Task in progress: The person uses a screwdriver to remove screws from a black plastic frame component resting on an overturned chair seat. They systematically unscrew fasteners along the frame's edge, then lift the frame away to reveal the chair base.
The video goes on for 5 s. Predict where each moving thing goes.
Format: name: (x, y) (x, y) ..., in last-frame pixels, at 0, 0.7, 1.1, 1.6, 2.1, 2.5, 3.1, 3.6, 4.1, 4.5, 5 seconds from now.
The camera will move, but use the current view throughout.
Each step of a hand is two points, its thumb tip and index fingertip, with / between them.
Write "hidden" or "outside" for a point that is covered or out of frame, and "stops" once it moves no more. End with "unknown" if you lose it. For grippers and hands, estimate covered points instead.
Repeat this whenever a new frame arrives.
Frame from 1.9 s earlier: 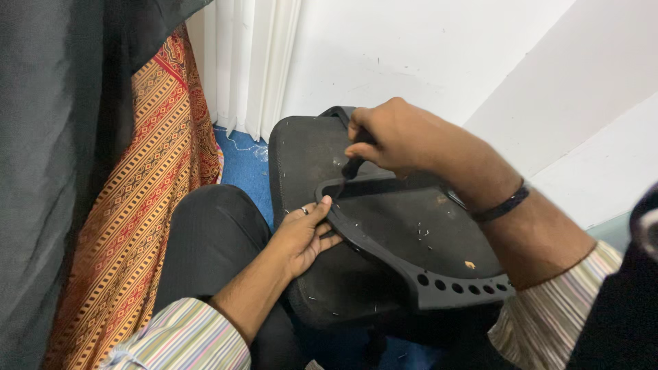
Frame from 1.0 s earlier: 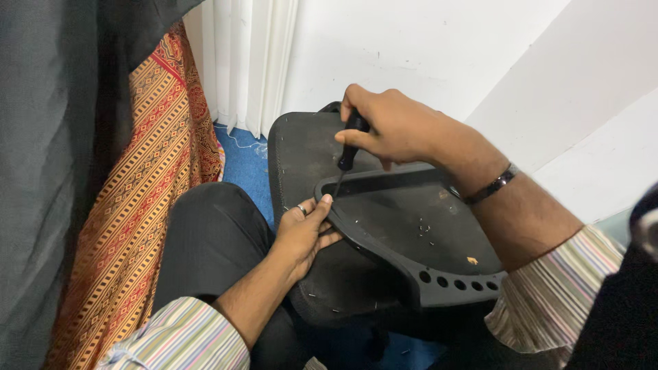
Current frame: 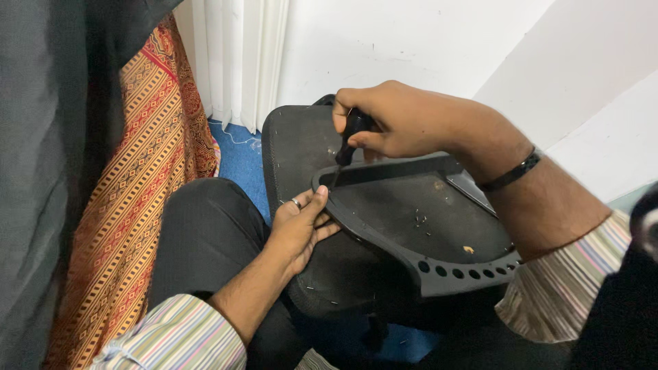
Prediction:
black-handled screwdriver: (349, 145) (370, 141) (521, 112) (443, 224) (426, 214) (442, 225) (411, 210) (421, 243) (415, 235) (424, 186) (433, 181)
left hand: (323, 188)/(332, 196) (317, 188)/(328, 193) (341, 221)/(337, 206) (345, 226)/(333, 209) (348, 229)/(339, 209) (349, 241)/(323, 206) (350, 240)/(332, 209) (352, 239)/(333, 210) (355, 240)/(350, 219) (358, 238)/(352, 217) (356, 230)/(342, 216)
right hand: (341, 148)/(338, 130) (366, 124)/(387, 115) (527, 92)/(526, 78) (435, 235)/(431, 233) (413, 222)/(419, 221) (433, 236)/(431, 234) (395, 222)/(395, 221) (369, 231)/(371, 233) (367, 232)/(367, 229) (418, 169)/(408, 145) (428, 180)/(459, 136)

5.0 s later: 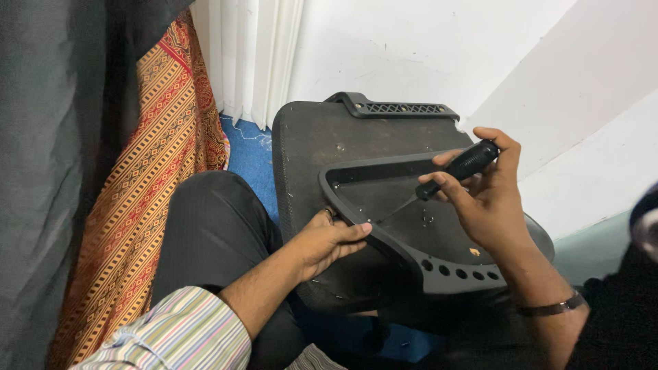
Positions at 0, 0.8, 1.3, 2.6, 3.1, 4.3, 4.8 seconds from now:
black-handled screwdriver: (444, 179) (425, 179) (426, 184) (422, 184) (416, 180) stops
left hand: (364, 225)/(350, 212) (365, 227)/(355, 216) (365, 225)/(357, 214) (366, 225)/(357, 209) (364, 222)/(353, 208) (366, 222)/(365, 218) (362, 218)/(363, 213)
right hand: (439, 178)/(473, 134) (420, 179)/(447, 137) (427, 189)/(444, 151) (437, 184)/(440, 181) (409, 180)/(422, 171) (412, 179)/(411, 159) (421, 176)/(430, 171)

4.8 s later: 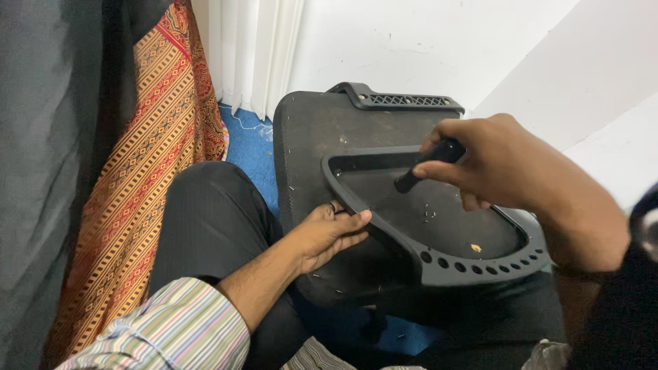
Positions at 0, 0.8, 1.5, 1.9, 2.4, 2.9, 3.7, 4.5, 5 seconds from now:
black-handled screwdriver: (417, 173) (415, 169) (406, 168) (419, 182) (411, 176) (413, 172) (391, 166) (400, 159) (411, 168)
right hand: (428, 171)/(436, 166) (414, 179)/(407, 165) (395, 154)/(422, 143) (422, 168)/(437, 167) (414, 170)/(428, 153) (413, 162)/(454, 151) (376, 151)/(420, 145) (396, 128)/(402, 126) (401, 157)/(417, 125)

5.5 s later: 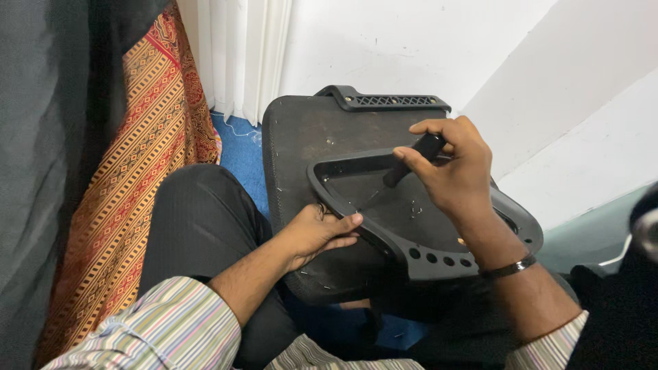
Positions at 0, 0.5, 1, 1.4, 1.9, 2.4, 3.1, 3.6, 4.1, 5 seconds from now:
black-handled screwdriver: (403, 168) (487, 166) (447, 229) (450, 227) (458, 234) (468, 243) (467, 236) (454, 218) (457, 228) (485, 192)
black plastic armrest frame with round holes: (396, 242) (397, 239) (392, 220) (389, 225) (384, 224) stops
left hand: (358, 216)/(357, 217) (359, 207)/(365, 208) (362, 182)/(363, 183) (410, 236)/(367, 212) (401, 245)/(358, 216) (400, 241)/(365, 212) (402, 245)/(356, 215) (399, 243)/(366, 212) (401, 246)/(369, 207) (397, 248)/(361, 213)
right hand: (399, 154)/(414, 130) (487, 146)/(483, 126) (428, 237)/(434, 239) (433, 231)/(425, 234) (413, 218)/(417, 215) (416, 233)/(413, 237) (416, 233)/(415, 231) (410, 235)/(410, 232) (413, 232)/(405, 227) (477, 197)/(522, 153)

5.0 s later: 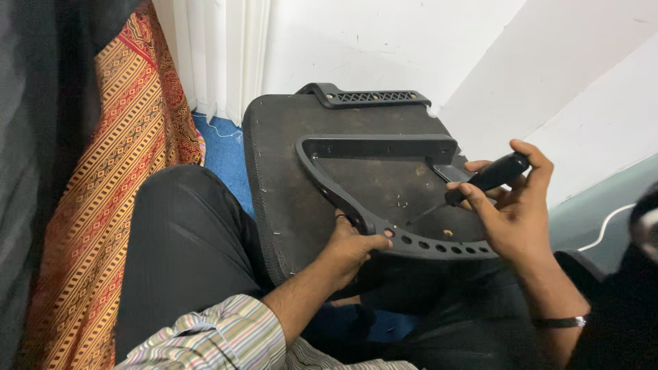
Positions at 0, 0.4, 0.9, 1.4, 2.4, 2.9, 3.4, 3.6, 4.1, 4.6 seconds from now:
black-handled screwdriver: (473, 185) (461, 192) (454, 195) (420, 169) (420, 167) (422, 168) (428, 171) (428, 171) (434, 176) (442, 178)
black plastic armrest frame with round holes: (374, 221) (374, 222) (373, 221) (367, 215) (366, 214) (370, 214) (372, 217) (371, 217) (370, 214) (362, 209)
left hand: (388, 244)/(350, 210) (389, 244)/(354, 210) (386, 245)/(347, 213) (383, 238)/(379, 221) (379, 236)/(370, 217) (383, 240)/(363, 221) (386, 239)/(371, 221) (385, 239)/(369, 221) (383, 238)/(372, 222) (376, 233)/(368, 216)
right hand: (465, 190)/(508, 144) (458, 195)/(499, 153) (443, 196)/(481, 162) (414, 172)/(416, 150) (433, 176)/(430, 151) (429, 168)/(446, 156) (424, 160)/(454, 153) (422, 158)/(438, 149) (434, 160)/(440, 156) (444, 162)/(448, 159)

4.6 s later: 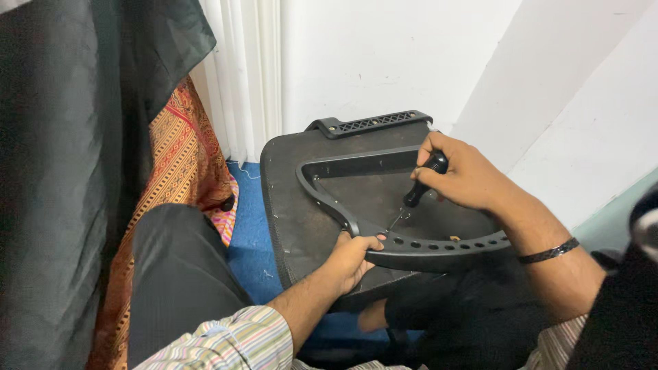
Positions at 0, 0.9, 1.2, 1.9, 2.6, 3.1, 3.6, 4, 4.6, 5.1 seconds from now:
black-handled screwdriver: (421, 187) (415, 188) (409, 188) (393, 181) (394, 183) (386, 182) (389, 180) (390, 182) (397, 183) (395, 185)
left hand: (377, 245)/(370, 230) (385, 249)/(373, 232) (381, 243)/(369, 232) (375, 239)/(351, 237) (374, 241)/(369, 232) (376, 238)/(368, 231) (373, 240)/(366, 234) stops
right hand: (420, 173)/(424, 170) (422, 176)/(418, 152) (412, 182)/(411, 148) (395, 172)/(398, 140) (392, 172)/(398, 140) (390, 181)/(385, 142) (388, 175)/(396, 137) (388, 174)/(393, 141) (398, 176)/(396, 141) (391, 174)/(398, 138)

